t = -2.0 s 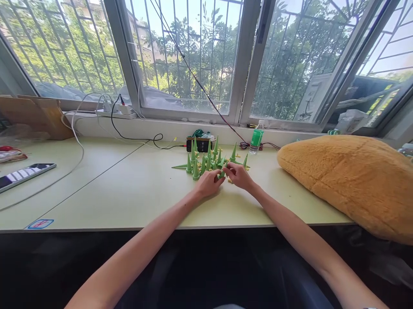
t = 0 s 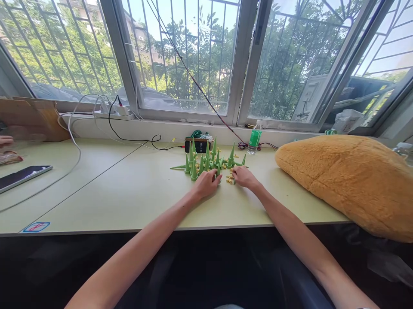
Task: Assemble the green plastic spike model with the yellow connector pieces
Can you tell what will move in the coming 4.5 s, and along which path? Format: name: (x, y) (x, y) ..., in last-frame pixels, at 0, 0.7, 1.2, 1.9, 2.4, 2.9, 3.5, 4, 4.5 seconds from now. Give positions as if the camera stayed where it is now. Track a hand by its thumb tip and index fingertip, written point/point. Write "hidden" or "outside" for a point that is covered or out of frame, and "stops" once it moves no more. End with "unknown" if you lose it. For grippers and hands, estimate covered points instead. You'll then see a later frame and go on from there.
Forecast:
yellow connector piece: (231, 176) (229, 171) (220, 169) (219, 172) stops
left hand: (221, 175)/(216, 181) (221, 174)/(215, 181) (216, 166)/(211, 174) (216, 166)/(212, 171) (219, 171)/(208, 175) (219, 175)/(212, 179) stops
right hand: (234, 173)/(234, 179) (231, 172)/(231, 175) (222, 170)/(222, 172) (220, 173)/(221, 176) (221, 174)/(223, 176) (221, 178)/(223, 181) (220, 176)/(219, 175) (219, 176)/(219, 177) (222, 172)/(222, 178)

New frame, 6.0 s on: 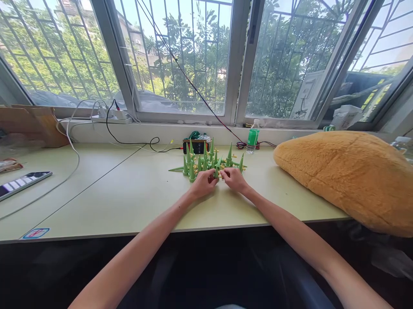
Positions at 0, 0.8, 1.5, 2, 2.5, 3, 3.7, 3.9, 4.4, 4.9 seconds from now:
right hand: (221, 171)/(225, 180) (218, 175)/(218, 175) (219, 169)/(223, 181) (216, 173)/(217, 174) (220, 171)/(225, 182) (217, 174)/(217, 172) (219, 175)/(219, 177) stops

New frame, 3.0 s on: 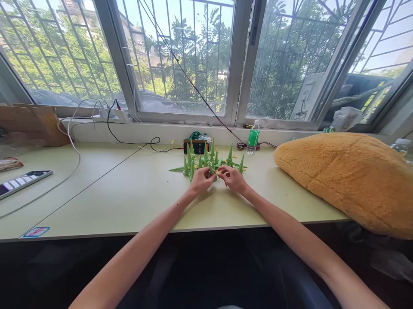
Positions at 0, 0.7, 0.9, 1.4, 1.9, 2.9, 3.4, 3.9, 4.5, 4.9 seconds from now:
left hand: (217, 175)/(214, 178) (218, 177)/(216, 179) (217, 178)/(215, 180) (217, 178)/(218, 179) (218, 175)/(216, 177) (220, 179)/(221, 179) (217, 173)/(217, 174) (217, 174)/(217, 175) (217, 171)/(220, 167) (218, 169)/(215, 177)
right hand: (217, 174)/(217, 173) (219, 175)/(219, 178) (219, 175)/(222, 181) (220, 171)/(224, 181) (216, 172)/(221, 180) (221, 169)/(228, 183) (219, 172)/(217, 170) (220, 173)/(221, 179) (224, 166)/(226, 176) (222, 169)/(225, 177)

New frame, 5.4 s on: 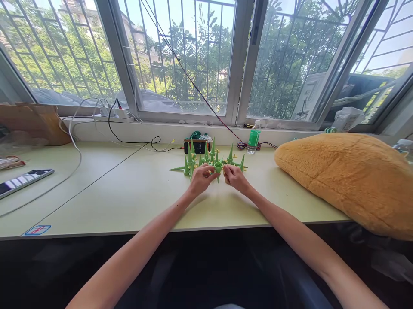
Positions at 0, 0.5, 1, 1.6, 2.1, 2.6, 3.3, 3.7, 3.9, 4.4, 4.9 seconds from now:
green plastic spike: (218, 170) (215, 169) (220, 171) (220, 166) (221, 174) (218, 171) (217, 178) (218, 180) (218, 176) (218, 180) (217, 172)
left hand: (221, 173)/(217, 173) (212, 161)/(216, 176) (219, 171)/(219, 171) (217, 166)/(215, 173) (220, 172)/(219, 182) (222, 174)/(219, 175) (218, 170)/(219, 178) (220, 171)/(217, 181) (222, 172)/(213, 181) (220, 172)/(221, 180) (220, 169)/(216, 172)

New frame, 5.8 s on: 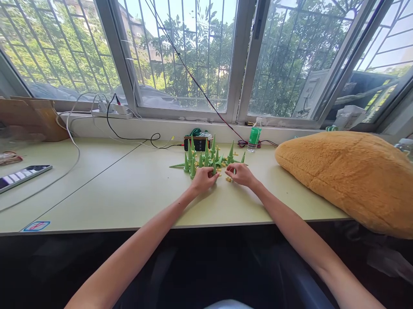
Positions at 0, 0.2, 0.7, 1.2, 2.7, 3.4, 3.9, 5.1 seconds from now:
yellow connector piece: (228, 179) (226, 178) (226, 174) (225, 168) (220, 171) stops
right hand: (226, 172)/(228, 174) (225, 178)/(225, 177) (225, 175)/(224, 176) (224, 169)/(223, 169) (223, 169)/(222, 171) (221, 171)/(220, 171) (221, 169)/(225, 176) (220, 170)/(224, 177)

